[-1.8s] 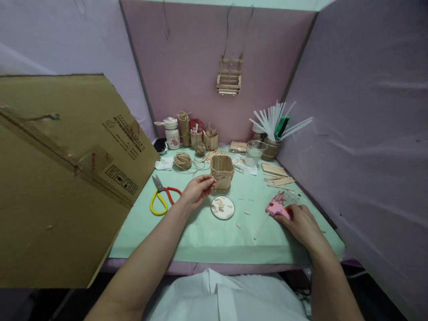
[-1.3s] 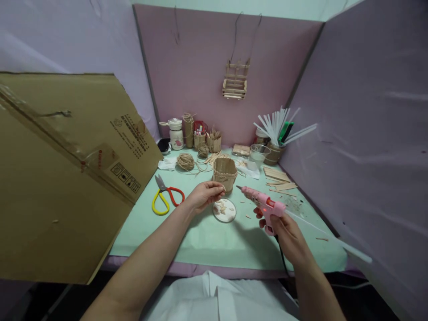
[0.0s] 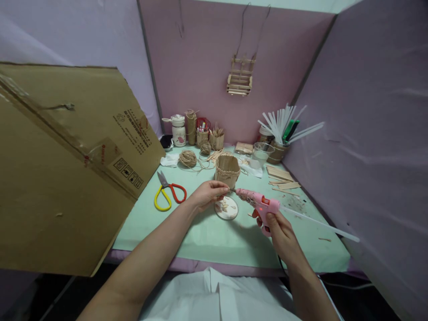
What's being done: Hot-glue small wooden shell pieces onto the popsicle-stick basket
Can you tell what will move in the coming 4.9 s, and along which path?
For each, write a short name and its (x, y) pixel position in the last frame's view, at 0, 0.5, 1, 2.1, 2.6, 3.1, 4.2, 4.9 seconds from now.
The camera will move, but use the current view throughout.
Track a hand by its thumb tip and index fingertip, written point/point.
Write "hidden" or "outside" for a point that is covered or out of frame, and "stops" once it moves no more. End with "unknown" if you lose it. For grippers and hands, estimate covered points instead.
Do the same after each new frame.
pink hot glue gun: (261, 206) (262, 206) (262, 205) (288, 212) stops
right hand: (266, 211)/(254, 214) (266, 211)/(256, 217) (265, 212)/(255, 217) (243, 223)/(240, 227) (233, 189)/(231, 189) (230, 188)/(229, 188) (229, 189)/(229, 190) (234, 188)/(233, 192)

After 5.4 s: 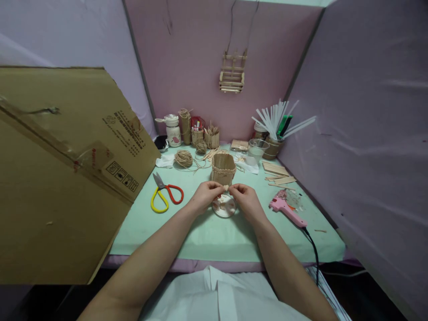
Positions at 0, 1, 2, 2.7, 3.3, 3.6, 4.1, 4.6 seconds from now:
right hand: (228, 187)/(229, 192) (228, 188)/(229, 193) (229, 190)/(230, 194) (228, 189)/(230, 193) (230, 189)/(231, 193) (228, 190)/(229, 194) (233, 185)/(232, 190) (251, 188)/(249, 193)

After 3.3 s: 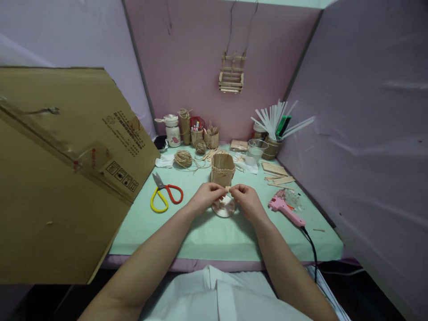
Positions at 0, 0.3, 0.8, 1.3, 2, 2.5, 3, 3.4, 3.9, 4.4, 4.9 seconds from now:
pink hot glue gun: (282, 206) (282, 206) (282, 206) (282, 206) (279, 204) (261, 199) (251, 199) stops
small wooden shell piece: (227, 189) (226, 190) (230, 189) (224, 184) (222, 182) (223, 183) stops
left hand: (229, 189)/(226, 194) (225, 189)/(224, 190) (225, 194)/(231, 192) (223, 183)/(223, 184) stops
right hand: (229, 189)/(230, 193) (227, 190)/(229, 194) (233, 185)/(231, 190) (250, 188)/(248, 193) (277, 208)/(283, 206) (263, 204)/(250, 205) (252, 204)/(241, 204) (251, 204)/(241, 205) (251, 204)/(241, 205) (250, 205)/(241, 207) (250, 205)/(241, 203)

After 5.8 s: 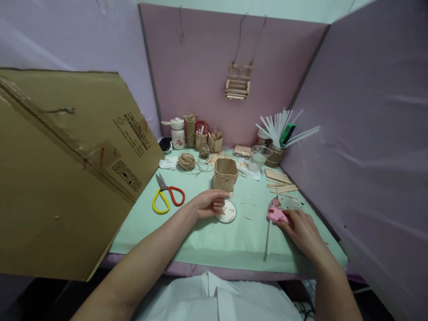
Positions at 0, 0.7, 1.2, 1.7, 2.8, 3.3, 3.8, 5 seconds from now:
small wooden shell piece: (230, 194) (233, 206) (238, 191) (230, 186) (230, 180) (230, 178) (230, 177) hidden
left hand: (230, 195)/(221, 196) (232, 206)/(225, 206) (220, 192)/(215, 188) unknown
right hand: (279, 217)/(283, 212) (240, 204)/(236, 207) (241, 190)/(240, 193) (232, 186)/(231, 189) (234, 180)/(231, 183) (235, 178)/(232, 180) (234, 177)/(234, 179) unknown

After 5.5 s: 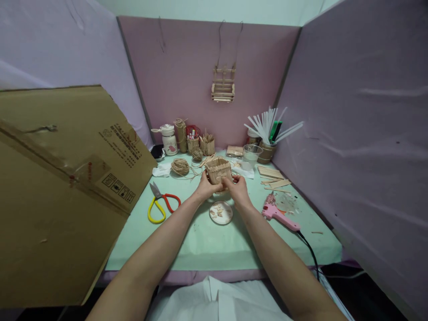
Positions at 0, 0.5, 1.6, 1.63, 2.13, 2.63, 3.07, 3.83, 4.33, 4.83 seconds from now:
popsicle-stick basket with twine rim: (219, 174) (217, 173) (217, 172) (217, 171) (218, 170) (226, 167) (219, 169) (211, 164) (215, 164) (217, 167)
left hand: (226, 185)/(213, 170) (224, 183)/(214, 171) (220, 185)/(216, 167) (219, 184)/(216, 168) (214, 180)/(214, 169) (223, 182)/(221, 170) (224, 181)/(218, 169) (214, 175)/(206, 166) (219, 179)/(208, 165) (222, 181)/(208, 168)

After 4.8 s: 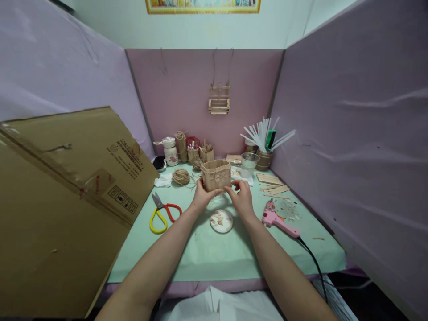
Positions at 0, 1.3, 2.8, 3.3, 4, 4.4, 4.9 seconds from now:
pink hot glue gun: (276, 220) (276, 220) (284, 212) (287, 215) stops
popsicle-stick basket with twine rim: (216, 176) (216, 181) (218, 183) stops
left hand: (221, 190)/(208, 178) (217, 193)/(207, 179) (220, 198)/(211, 181) (215, 204)/(208, 183) (213, 205)/(215, 207) (217, 204)/(218, 208) (222, 203)/(219, 199)
right hand: (228, 185)/(233, 185) (309, 268)/(290, 234) (283, 212)/(285, 205) (244, 203)/(240, 203) (225, 217)/(222, 220) (225, 207)/(223, 210) (232, 198)/(229, 196)

